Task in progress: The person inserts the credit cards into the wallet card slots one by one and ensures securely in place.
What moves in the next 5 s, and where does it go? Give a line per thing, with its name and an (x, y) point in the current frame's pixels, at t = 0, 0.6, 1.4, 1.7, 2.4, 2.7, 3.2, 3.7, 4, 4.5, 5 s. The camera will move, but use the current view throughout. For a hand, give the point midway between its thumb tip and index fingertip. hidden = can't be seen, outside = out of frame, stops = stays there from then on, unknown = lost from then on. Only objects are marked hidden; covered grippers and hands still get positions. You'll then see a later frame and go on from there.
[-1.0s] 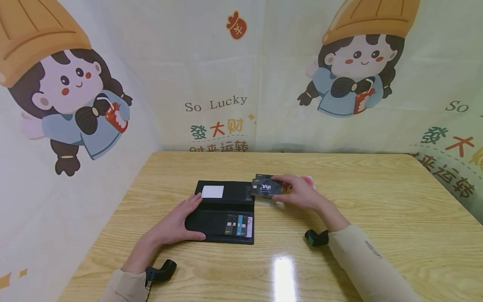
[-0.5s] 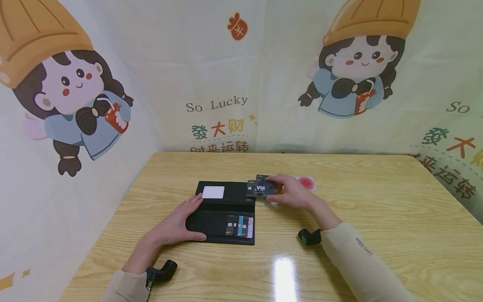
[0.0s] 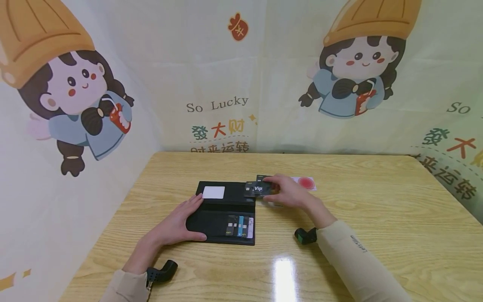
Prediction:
black VIP card: (258, 189) (254, 191) (252, 192) (248, 192) stops
right hand: (263, 192) (258, 194) (262, 195) (254, 194) (247, 195) (249, 194) (264, 196) (276, 199) stops

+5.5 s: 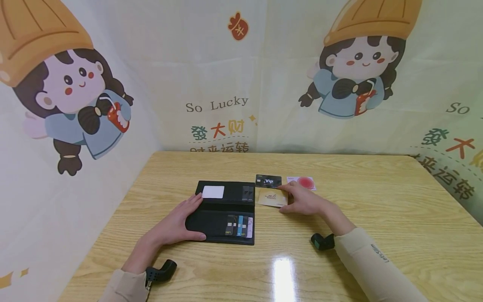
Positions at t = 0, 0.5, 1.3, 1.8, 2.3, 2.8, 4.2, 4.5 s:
gold card: (273, 197) (274, 196) (265, 191) (258, 190) (254, 189) (252, 193) (243, 192) (242, 192)
right hand: (279, 201) (281, 199) (271, 194) (264, 193) (259, 191) (257, 196) (247, 195) (242, 194)

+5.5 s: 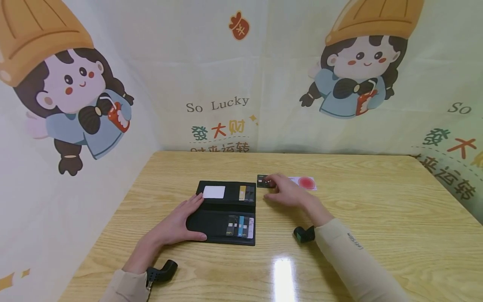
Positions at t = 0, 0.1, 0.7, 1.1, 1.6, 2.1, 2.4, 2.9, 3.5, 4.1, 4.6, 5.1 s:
black VIP card: (268, 181) (268, 181) (270, 181) (270, 183) (269, 184) (271, 185) (270, 185) (266, 184) (255, 183) (249, 190) stops
right hand: (265, 189) (268, 188) (278, 181) (278, 184) (278, 185) (277, 187) (276, 187) (272, 186) (260, 185) (253, 192) (250, 192) (256, 192)

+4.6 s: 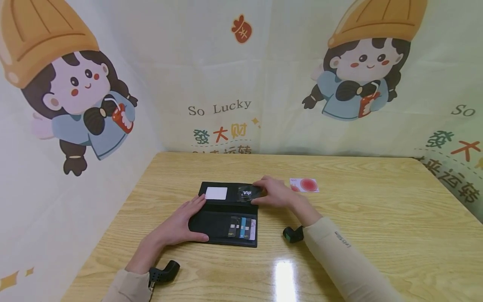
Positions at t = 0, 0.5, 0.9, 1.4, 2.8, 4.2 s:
right hand: (252, 195) (258, 195) (257, 195) (242, 195) (263, 193) (311, 186)

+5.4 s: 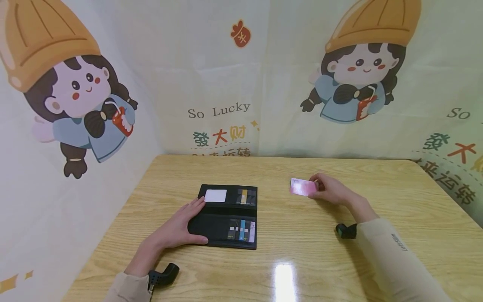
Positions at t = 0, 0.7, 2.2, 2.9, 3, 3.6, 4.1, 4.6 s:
pink and red card: (303, 187) (304, 185) (252, 190) (246, 195) (246, 195) (244, 194) (240, 194) hidden
right hand: (310, 189) (310, 189) (256, 192) (249, 197) (248, 197) (255, 196) (245, 197) unknown

